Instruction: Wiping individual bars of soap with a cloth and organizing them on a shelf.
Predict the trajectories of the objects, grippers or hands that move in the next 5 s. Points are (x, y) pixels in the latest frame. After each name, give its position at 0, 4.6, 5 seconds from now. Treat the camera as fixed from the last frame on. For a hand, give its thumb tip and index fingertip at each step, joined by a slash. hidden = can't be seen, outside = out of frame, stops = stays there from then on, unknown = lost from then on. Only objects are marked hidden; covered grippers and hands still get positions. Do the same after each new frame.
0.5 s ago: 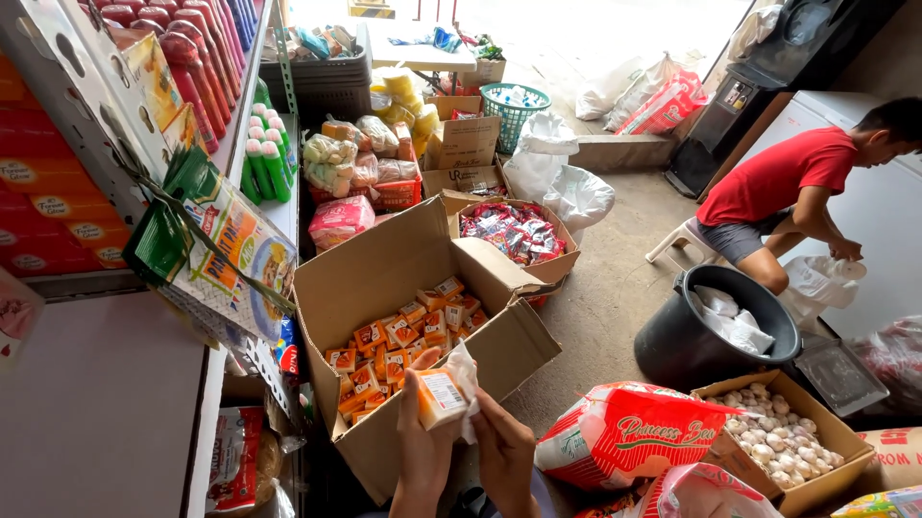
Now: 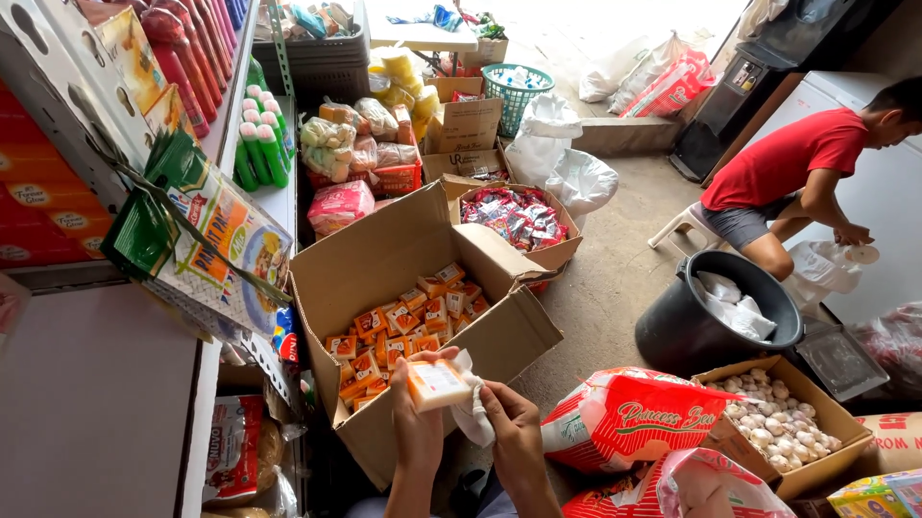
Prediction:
orange boxed soap bar: (436, 384) (493, 359) (476, 417)
small white cloth: (474, 406) (513, 389) (489, 432)
left hand: (399, 368)/(435, 362) (444, 376)/(477, 402) (475, 389)/(481, 409)
right hand: (484, 394)/(467, 384) (481, 381)/(521, 352) (472, 447)/(474, 399)

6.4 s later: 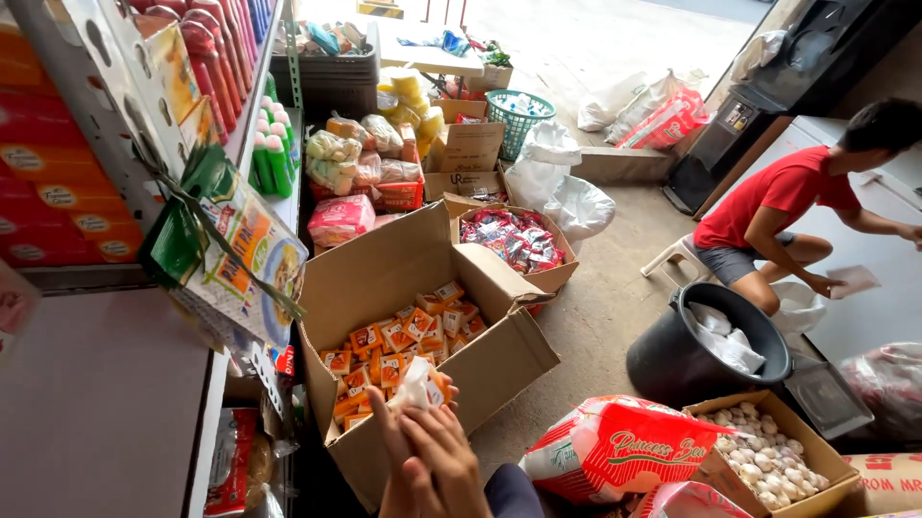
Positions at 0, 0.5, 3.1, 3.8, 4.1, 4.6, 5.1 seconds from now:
orange boxed soap bar: (428, 388) (406, 393) hidden (421, 415) (437, 414) (444, 415) (440, 422)
small white cloth: (413, 386) (421, 387) (416, 412) (441, 409) (467, 379) (462, 388) (460, 398)
left hand: (368, 395)/(440, 382) (371, 399)/(421, 366) unknown
right hand: (408, 458)/(399, 420) (415, 492)/(407, 406) (396, 445)/(400, 412) (429, 471)/(428, 424) (452, 454)/(454, 394) (441, 457)/(451, 409) (442, 468)/(445, 422)

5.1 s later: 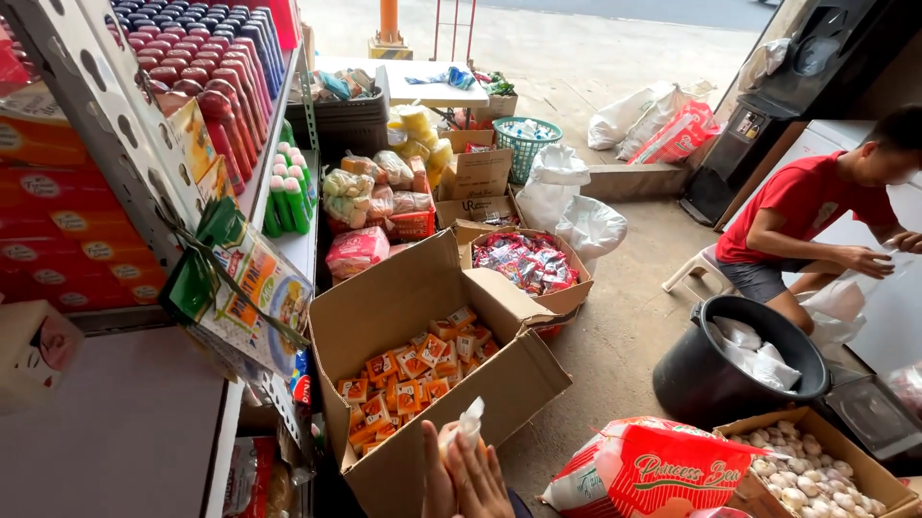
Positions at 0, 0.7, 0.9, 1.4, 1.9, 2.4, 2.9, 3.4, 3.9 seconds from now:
orange boxed soap bar: (451, 449) (447, 447) (456, 437) (446, 442) (446, 445) (433, 443) (437, 440) (447, 449) (456, 466)
small white cloth: (470, 424) (476, 407) (458, 417) (457, 426) (458, 431) (453, 424) (438, 429) (458, 410) (455, 428)
left hand: (424, 433)/(474, 425) (409, 429)/(460, 415) (415, 430)/(461, 420) (410, 425)/(466, 420) (407, 427)/(456, 426) (399, 426)/(452, 420) (392, 423)/(449, 423) (418, 424)/(456, 423) (434, 430)/(474, 454)
right hand: (453, 496)/(455, 449) (455, 489)/(459, 427) (438, 503)/(439, 448) (453, 511)/(445, 452) (437, 498)/(439, 460) (448, 508)/(436, 452) (418, 498)/(422, 454) (455, 474)/(447, 427) (466, 453)/(449, 441)

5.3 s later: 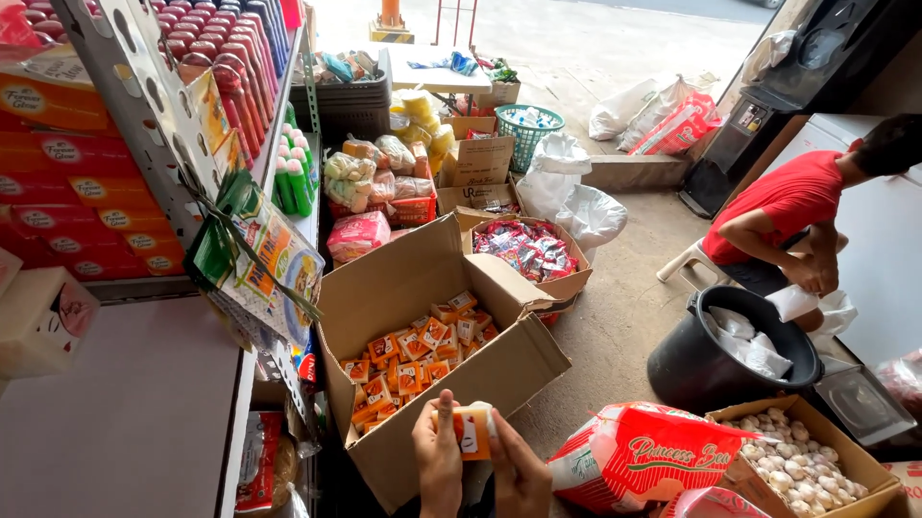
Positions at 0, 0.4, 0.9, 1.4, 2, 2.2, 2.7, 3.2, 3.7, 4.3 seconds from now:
orange boxed soap bar: (471, 432) (461, 431) (474, 413) (448, 411) (443, 422) (438, 424) (460, 423) (454, 445) (457, 460) (454, 452)
small white cloth: (490, 422) (477, 426) (493, 402) (459, 407) (459, 407) (451, 409) (449, 405) (461, 416) (459, 444) (470, 421)
left hand: (443, 400)/(461, 411) (483, 439)/(454, 415) (480, 412)/(482, 398) (429, 400)/(457, 392) (412, 398)/(453, 426) (415, 402)/(453, 402) (424, 405)/(462, 410) (436, 408)/(471, 428) (451, 418)/(471, 464) (440, 436)/(462, 454)
right hand: (492, 445)/(493, 415) (483, 485)/(475, 432) (499, 478)/(497, 414) (451, 500)/(454, 427) (451, 458)/(453, 422) (443, 467)/(440, 431) (445, 469)/(442, 431) (455, 478)/(449, 420) (457, 500)/(450, 422) (480, 449)/(470, 403)

